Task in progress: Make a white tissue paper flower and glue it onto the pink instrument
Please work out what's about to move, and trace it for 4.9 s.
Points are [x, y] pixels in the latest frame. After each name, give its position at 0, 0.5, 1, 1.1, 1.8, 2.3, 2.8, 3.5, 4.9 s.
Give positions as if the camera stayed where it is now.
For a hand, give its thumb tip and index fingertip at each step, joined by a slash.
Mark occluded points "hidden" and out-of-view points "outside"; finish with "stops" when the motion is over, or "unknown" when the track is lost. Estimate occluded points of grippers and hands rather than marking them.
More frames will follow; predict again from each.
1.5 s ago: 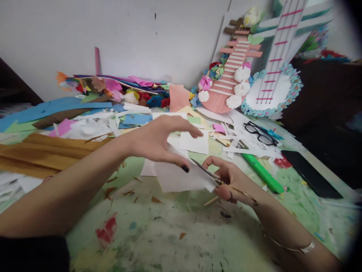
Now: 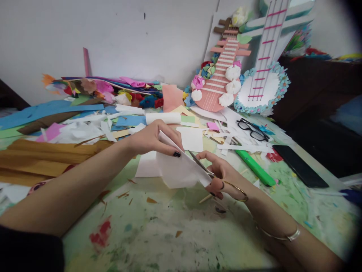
right hand: [210, 184]/[197, 166] [209, 186]/[197, 166] [207, 185]/[198, 166] [204, 188]/[198, 166] [213, 184]/[196, 167] [218, 186]/[194, 170] [215, 182]/[195, 168] [208, 181]/[197, 166] [216, 183]/[196, 168]

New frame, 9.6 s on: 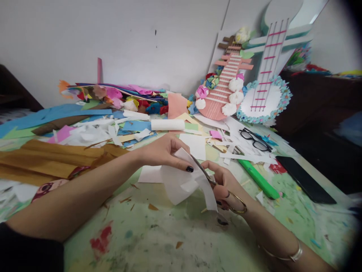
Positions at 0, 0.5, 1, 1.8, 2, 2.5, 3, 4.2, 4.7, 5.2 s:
left hand: [191, 170]/[193, 169] [192, 166]/[190, 167] [193, 172]/[193, 174] [193, 173]/[194, 173] [192, 167]/[196, 165] [192, 165]/[190, 167] [192, 169]/[195, 170] [193, 171]/[191, 173] [193, 172]/[185, 174] [193, 173]/[184, 174]
right hand: [218, 192]/[199, 174] [219, 193]/[199, 174] [217, 195]/[197, 177] [211, 198]/[196, 173] unknown

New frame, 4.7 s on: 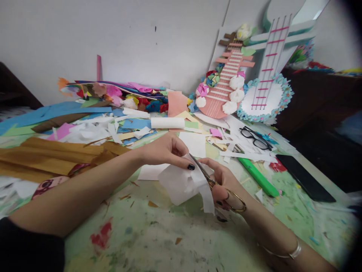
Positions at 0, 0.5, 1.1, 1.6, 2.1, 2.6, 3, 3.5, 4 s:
gold-handled scissors: [210, 181] [209, 181] [221, 161] [230, 157] [233, 162] stops
white tissue paper sheet: [181, 181] [182, 182] [185, 177] [176, 169] [183, 171] [175, 165] [176, 169] [188, 160] [181, 167]
left hand: [193, 168]/[185, 170] [193, 170]/[184, 171] [187, 156]/[183, 158] [174, 149]/[171, 147] [188, 156]/[193, 145] [187, 142]/[188, 137] [191, 148]/[194, 146] [177, 154]/[179, 141] [170, 164]/[170, 150]
right hand: [204, 193]/[195, 167] [215, 191]/[195, 168] [218, 155]/[211, 151] [230, 162]/[230, 160] [197, 170]/[197, 152] [214, 157]/[209, 159] [201, 178]/[194, 175] [204, 175]/[197, 170] [203, 179]/[197, 180]

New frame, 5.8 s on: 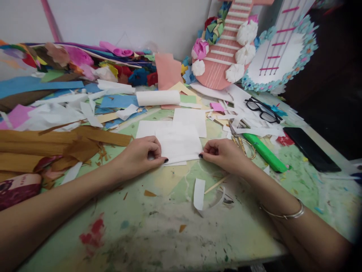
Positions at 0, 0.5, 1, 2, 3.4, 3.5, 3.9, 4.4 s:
narrow white tissue strip: [199, 194] [199, 194] [199, 194] [199, 194] [199, 194] [210, 212] [198, 220] [191, 233]
left hand: [165, 158]/[154, 162] [164, 157]/[154, 157] [165, 165]/[177, 164] [157, 166]/[168, 156] [182, 174]/[190, 159] [183, 175]/[191, 162] [177, 176]/[186, 162] [169, 178]/[175, 168]
right hand: [203, 155]/[206, 158] [204, 156]/[207, 157] [206, 156]/[199, 157] [207, 159]/[197, 161] [205, 160]/[196, 159] [202, 166]/[191, 160] [199, 179]/[188, 160] [198, 179]/[187, 163]

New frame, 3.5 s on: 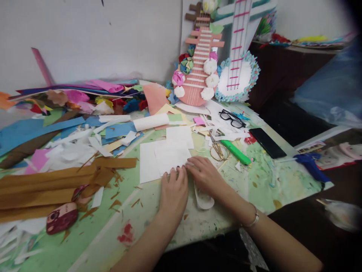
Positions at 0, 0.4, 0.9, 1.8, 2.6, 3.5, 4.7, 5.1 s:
narrow white tissue strip: [202, 202] [195, 210] [191, 218] stops
left hand: [180, 181]/[185, 170] [176, 182]/[181, 171] [171, 185]/[174, 177] [166, 171]/[163, 163] [162, 172]/[160, 165] [169, 182]/[175, 178] [153, 190]/[163, 179] [166, 192]/[171, 178]
right hand: [192, 172]/[184, 169] [192, 181]/[182, 169] [192, 182]/[181, 171] [192, 180]/[184, 168] [192, 180]/[185, 169] [193, 179]/[187, 167] [198, 175]/[193, 166] [189, 179]/[187, 166]

